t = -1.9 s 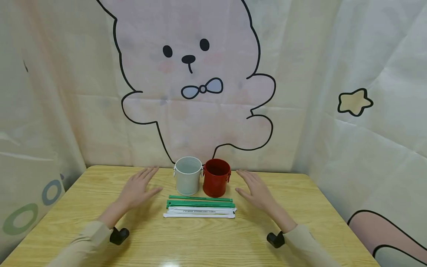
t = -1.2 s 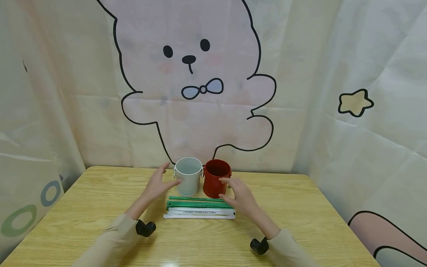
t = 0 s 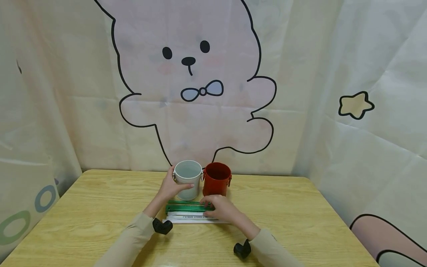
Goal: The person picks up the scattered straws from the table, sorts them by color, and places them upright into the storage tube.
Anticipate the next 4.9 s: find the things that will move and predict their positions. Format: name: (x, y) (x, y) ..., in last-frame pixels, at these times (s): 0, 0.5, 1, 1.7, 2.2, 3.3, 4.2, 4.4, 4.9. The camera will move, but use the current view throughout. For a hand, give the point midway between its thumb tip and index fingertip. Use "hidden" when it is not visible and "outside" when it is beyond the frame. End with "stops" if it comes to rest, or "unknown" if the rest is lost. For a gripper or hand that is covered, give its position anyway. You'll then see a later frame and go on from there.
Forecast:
green wrapped straw: (201, 210) (201, 210) (203, 211) (203, 194) (201, 174) (192, 159) (178, 168) stops
right hand: (203, 211) (204, 215) (206, 215) (208, 199) (203, 177) (193, 158) (186, 171) (189, 174) (197, 188)

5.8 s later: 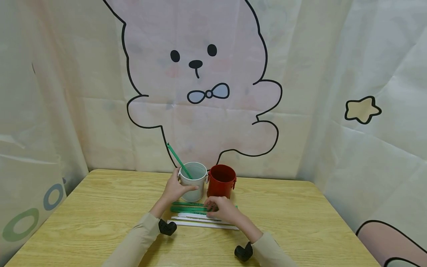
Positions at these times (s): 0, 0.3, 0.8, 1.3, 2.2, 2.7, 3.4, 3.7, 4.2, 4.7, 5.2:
green wrapped straw: (204, 212) (203, 214) (204, 215) (208, 209) (201, 170) (201, 157) (188, 168) (184, 171) stops
right hand: (208, 213) (207, 215) (208, 217) (211, 213) (203, 173) (201, 156) (190, 170) (188, 174) (191, 174) (198, 182) (201, 196)

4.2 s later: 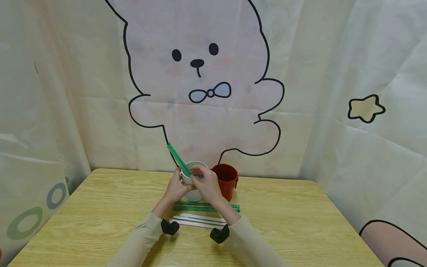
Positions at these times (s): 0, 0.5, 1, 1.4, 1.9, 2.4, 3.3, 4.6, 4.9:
green wrapped straw: (206, 209) (206, 209) (206, 209) (206, 209) (206, 209) (205, 211) (207, 212) (215, 205) (213, 196)
right hand: (192, 173) (199, 181) (203, 196) (205, 205) (207, 210) (208, 213) (209, 214) (218, 207) (214, 198)

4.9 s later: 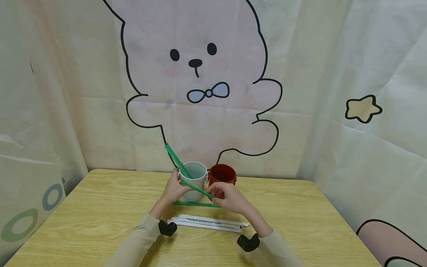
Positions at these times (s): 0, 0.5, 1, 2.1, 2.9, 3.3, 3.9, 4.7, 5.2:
green wrapped straw: (211, 197) (206, 178) (207, 160) (202, 158) (193, 167) (181, 168) stops
right hand: (212, 199) (209, 180) (210, 163) (204, 160) (197, 172) (197, 174) (202, 186) (202, 206) (201, 210)

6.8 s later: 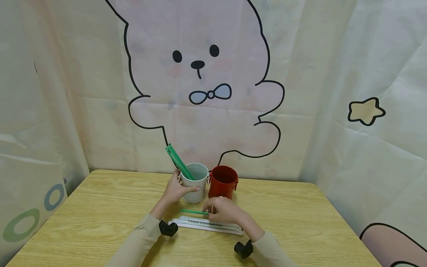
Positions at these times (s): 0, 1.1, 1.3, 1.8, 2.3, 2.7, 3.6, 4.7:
green wrapped straw: (212, 214) (206, 192) (207, 191) (206, 183) (211, 166) (217, 155) (197, 169) (189, 173)
right hand: (208, 217) (206, 190) (207, 185) (208, 174) (217, 160) (222, 153) (200, 169) (205, 176)

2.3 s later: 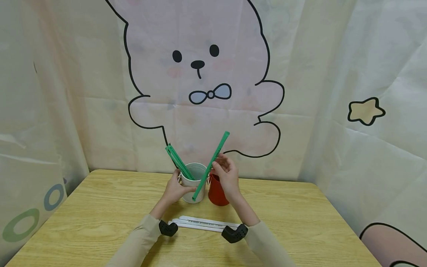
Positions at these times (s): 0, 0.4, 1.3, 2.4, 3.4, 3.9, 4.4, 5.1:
green wrapped straw: (211, 165) (217, 155) (197, 169) (189, 173) stops
left hand: (194, 178) (194, 178) (194, 178) (194, 178) (194, 178) (188, 188) (190, 202) (214, 216)
right hand: (217, 159) (222, 153) (200, 169) (205, 176) (225, 178) stops

